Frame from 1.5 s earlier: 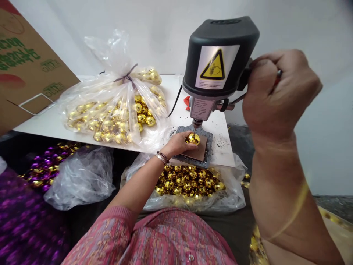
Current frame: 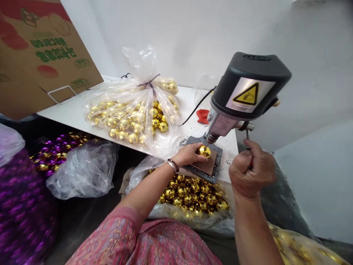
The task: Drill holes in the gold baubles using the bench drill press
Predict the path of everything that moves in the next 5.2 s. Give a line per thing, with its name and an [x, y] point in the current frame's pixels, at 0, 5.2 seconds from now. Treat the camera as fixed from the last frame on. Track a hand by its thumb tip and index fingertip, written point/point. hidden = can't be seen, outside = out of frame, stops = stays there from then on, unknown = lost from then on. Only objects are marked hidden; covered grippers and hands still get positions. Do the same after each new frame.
left hand: [207, 159]/[207, 150] [152, 132]/[159, 138]

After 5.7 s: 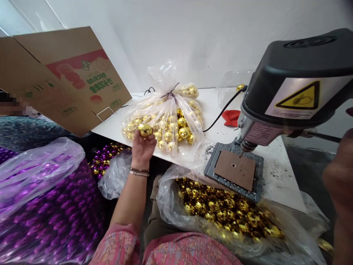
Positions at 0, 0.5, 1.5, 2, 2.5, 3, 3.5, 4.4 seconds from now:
drill press feed lever: hidden hidden [339, 113] [344, 130] [327, 151] [324, 155] [310, 149] [339, 138]
gold bauble: [146, 130] [204, 155] [234, 159] [237, 161] [237, 160] [236, 161] [236, 161] hidden
left hand: [144, 126]/[151, 131] [208, 159]/[207, 154] [239, 168]/[235, 152] [238, 172]/[237, 154] [238, 171]/[239, 155] [238, 171]/[238, 153] [240, 172]/[240, 155] [189, 146]/[191, 141]

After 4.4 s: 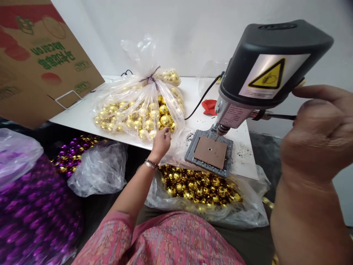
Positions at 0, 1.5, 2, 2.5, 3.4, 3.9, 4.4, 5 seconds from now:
drill press feed lever: [287, 117] [288, 98] [291, 101] [295, 106] [275, 129] [264, 133] [287, 115] [284, 116]
gold bauble: hidden [202, 142] [211, 144] [212, 145] [212, 144] [213, 146] [205, 152] hidden
left hand: [171, 134]/[173, 130] [205, 146]/[201, 137] [211, 151]/[212, 138] [214, 153]/[214, 137] [214, 154]/[215, 141] [215, 154]/[216, 143] [206, 162]/[208, 146] [167, 134]/[171, 128]
right hand: [324, 106]/[292, 86] [330, 43]/[317, 71] unknown

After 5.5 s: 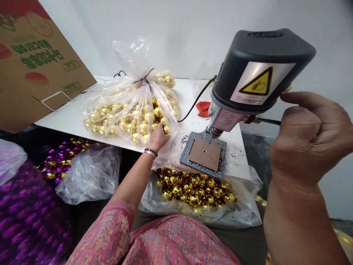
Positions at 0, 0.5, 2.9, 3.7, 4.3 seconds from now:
drill press feed lever: [273, 122] [278, 103] hidden [267, 134] [270, 128]
gold bauble: hidden [188, 145] [206, 147] stops
left hand: [167, 134]/[165, 127] [192, 153]/[187, 138] [210, 155]/[207, 140] [210, 155]/[206, 139] [210, 156]/[207, 143]
right hand: [297, 113]/[281, 93] [299, 65]/[277, 80] unknown

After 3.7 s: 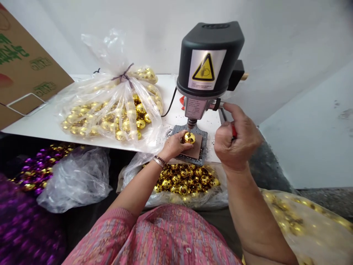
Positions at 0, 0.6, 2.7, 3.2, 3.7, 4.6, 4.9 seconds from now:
drill press feed lever: [225, 118] [228, 112] [236, 90] [235, 90] [232, 98] [227, 115] [225, 117]
gold bauble: hidden hidden [173, 137] [185, 136] [189, 138] stops
left hand: [192, 146]/[189, 131] [192, 146]/[190, 134] [177, 140]/[176, 133] [187, 141]/[186, 131] [191, 146]/[190, 132] stops
right hand: [228, 125]/[223, 106] [239, 111]/[227, 95] [252, 49]/[236, 61] [263, 37]/[234, 57] unknown

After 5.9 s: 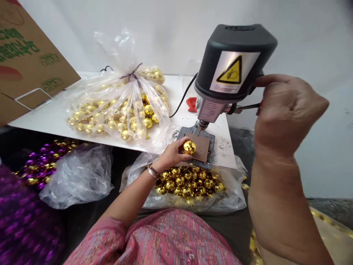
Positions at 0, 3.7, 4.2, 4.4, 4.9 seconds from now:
drill press feed lever: [254, 107] hidden hidden hidden [251, 94]
gold bauble: hidden [168, 165] [185, 140] [189, 137] [195, 142]
left hand: [191, 157]/[192, 141] [168, 171]/[170, 159] [189, 143]/[188, 139] [195, 142]/[191, 138] [196, 148]/[198, 136]

